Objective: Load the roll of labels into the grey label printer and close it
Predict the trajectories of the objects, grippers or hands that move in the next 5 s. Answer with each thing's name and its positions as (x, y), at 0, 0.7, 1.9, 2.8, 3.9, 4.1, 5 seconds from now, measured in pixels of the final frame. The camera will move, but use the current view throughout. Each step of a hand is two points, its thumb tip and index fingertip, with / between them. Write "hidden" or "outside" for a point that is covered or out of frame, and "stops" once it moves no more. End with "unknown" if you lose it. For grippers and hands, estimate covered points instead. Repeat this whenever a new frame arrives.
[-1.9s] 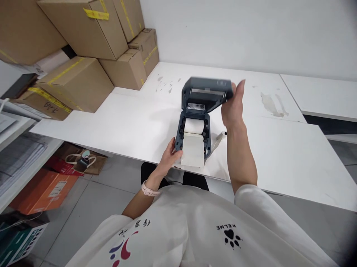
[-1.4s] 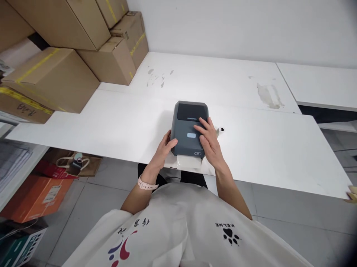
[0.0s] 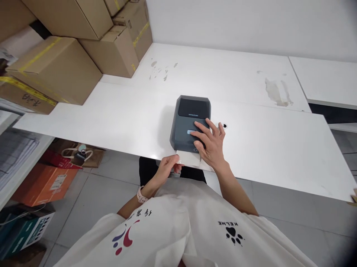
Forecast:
grey label printer: (191, 125) (191, 125) (190, 106) stops
large wide label roll: hidden hidden (188, 118) (220, 107) stops
small narrow label roll: (224, 126) (224, 126) (224, 126) (224, 126) (187, 120) (188, 121) (188, 123)
left hand: (178, 154)/(179, 167) (170, 143)/(169, 130) (176, 124)/(176, 114) (176, 124)/(176, 113) (176, 123)/(176, 113) (179, 122)/(177, 113) (183, 122)/(178, 113)
right hand: (194, 140)/(189, 134) (201, 147)/(210, 130) (182, 126)/(181, 111) (222, 112)/(230, 100) (186, 124)/(182, 119) (186, 142)/(181, 135) (183, 153)/(183, 144)

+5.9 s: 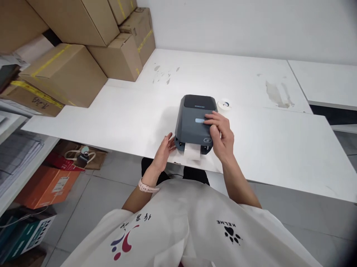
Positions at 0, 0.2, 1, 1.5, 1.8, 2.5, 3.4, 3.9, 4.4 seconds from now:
grey label printer: (196, 123) (196, 125) (196, 125) (195, 125) (196, 119) (197, 106) stops
large wide label roll: (224, 107) (224, 107) (224, 107) (224, 107) (224, 107) (224, 107) (224, 107) (235, 105) (194, 120)
small narrow label roll: hidden hidden hidden hidden (194, 125) (192, 120) (225, 125) stops
left hand: (167, 135)/(174, 132) (180, 137)/(174, 129) (189, 153)/(187, 165) (169, 145)/(175, 157) (170, 130)/(171, 128) (181, 125)/(178, 107) stops
right hand: (215, 124)/(203, 122) (208, 140)/(200, 132) (206, 142)/(199, 133) (200, 141)/(198, 132) (227, 116)/(223, 89) (192, 119)/(190, 120) (225, 127)/(227, 119) (224, 98)/(221, 92) (188, 130)/(187, 118)

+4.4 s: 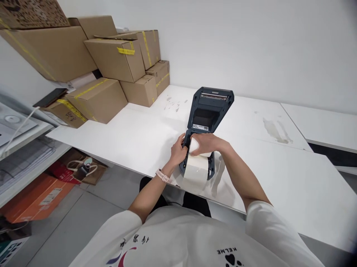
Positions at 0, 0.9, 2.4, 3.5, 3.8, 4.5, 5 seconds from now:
grey label printer: (201, 133) (201, 133) (199, 150) (200, 151) (200, 150) (203, 146) (203, 133)
large wide label roll: (199, 145) (201, 152) stops
left hand: (185, 148)/(185, 134) (186, 147)/(187, 135) (187, 156)/(182, 147) (195, 191)/(189, 196) (174, 166)/(176, 162) (179, 152)/(182, 138) (186, 148)/(187, 133)
right hand: (192, 154)/(192, 143) (189, 174)/(189, 162) (213, 165)/(208, 151) (198, 169)/(200, 158) (198, 169)/(200, 156) (227, 163)/(229, 143) (219, 112)/(233, 93)

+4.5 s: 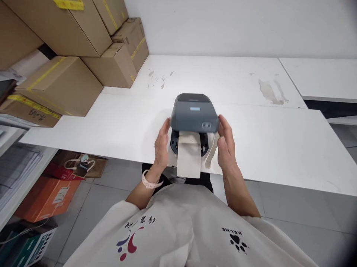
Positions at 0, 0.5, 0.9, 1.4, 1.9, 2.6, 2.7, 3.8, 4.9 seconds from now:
grey label printer: (192, 123) (191, 108) stops
large wide label roll: (190, 136) (190, 136) (188, 123) (207, 109) (215, 104) (214, 109) stops
small narrow label roll: (221, 127) (221, 127) hidden hidden hidden (218, 129) (229, 126) (187, 127) (187, 127)
left hand: (166, 134)/(167, 119) (177, 129)/(175, 112) (177, 128)/(174, 111) (177, 128)/(173, 112) (177, 128)/(173, 112) (177, 128)/(174, 112) (178, 128)/(175, 112) (180, 127)/(176, 112) (181, 127)/(176, 112)
right hand: (219, 137)/(220, 115) (206, 77)/(221, 46) (180, 122)/(180, 113) (209, 119)/(200, 100) (211, 108)/(215, 97) (220, 136)/(216, 129) (223, 133)/(215, 123) (180, 163)/(181, 143) (183, 158)/(183, 146)

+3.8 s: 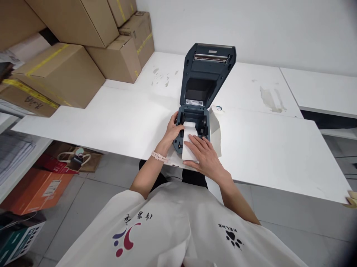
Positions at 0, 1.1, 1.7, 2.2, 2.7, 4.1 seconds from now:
grey label printer: (196, 108) (196, 108) (196, 108) (196, 108) (195, 125) (193, 129)
left hand: (184, 127)/(180, 111) (185, 127)/(180, 111) (187, 125)/(180, 110) (192, 148)/(175, 127) (184, 148)/(170, 130) (174, 147)/(177, 156)
right hand: (183, 162)/(184, 142) (185, 157)/(186, 145) (182, 162)/(184, 146) (242, 79)/(243, 61) (219, 119)/(207, 107) (195, 133)/(214, 113)

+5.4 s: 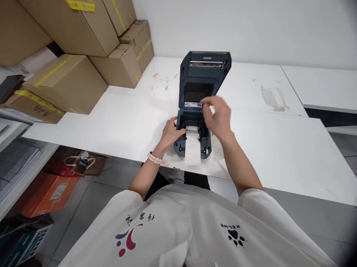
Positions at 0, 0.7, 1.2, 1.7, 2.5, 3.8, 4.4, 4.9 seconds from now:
grey label printer: (195, 111) (195, 111) (195, 111) (195, 111) (195, 111) (195, 111) (194, 127) (194, 132)
large wide label roll: (217, 112) (217, 112) (217, 112) (216, 111) (193, 122) (192, 127) (192, 127) hidden
small narrow label roll: (191, 129) (227, 130) (233, 119) stops
left hand: (184, 129)/(178, 118) (178, 129)/(181, 119) (178, 129)/(181, 120) (178, 129)/(181, 121) (178, 129)/(182, 121) (188, 138)/(179, 125) (178, 144)/(172, 133) (188, 140)/(175, 127)
right hand: (203, 104)/(197, 95) (228, 136)/(217, 128) (231, 123)/(231, 116) (213, 118)/(213, 104) (188, 132)/(180, 106) (203, 134)/(197, 124) (229, 103)/(206, 97) (205, 140)/(200, 128)

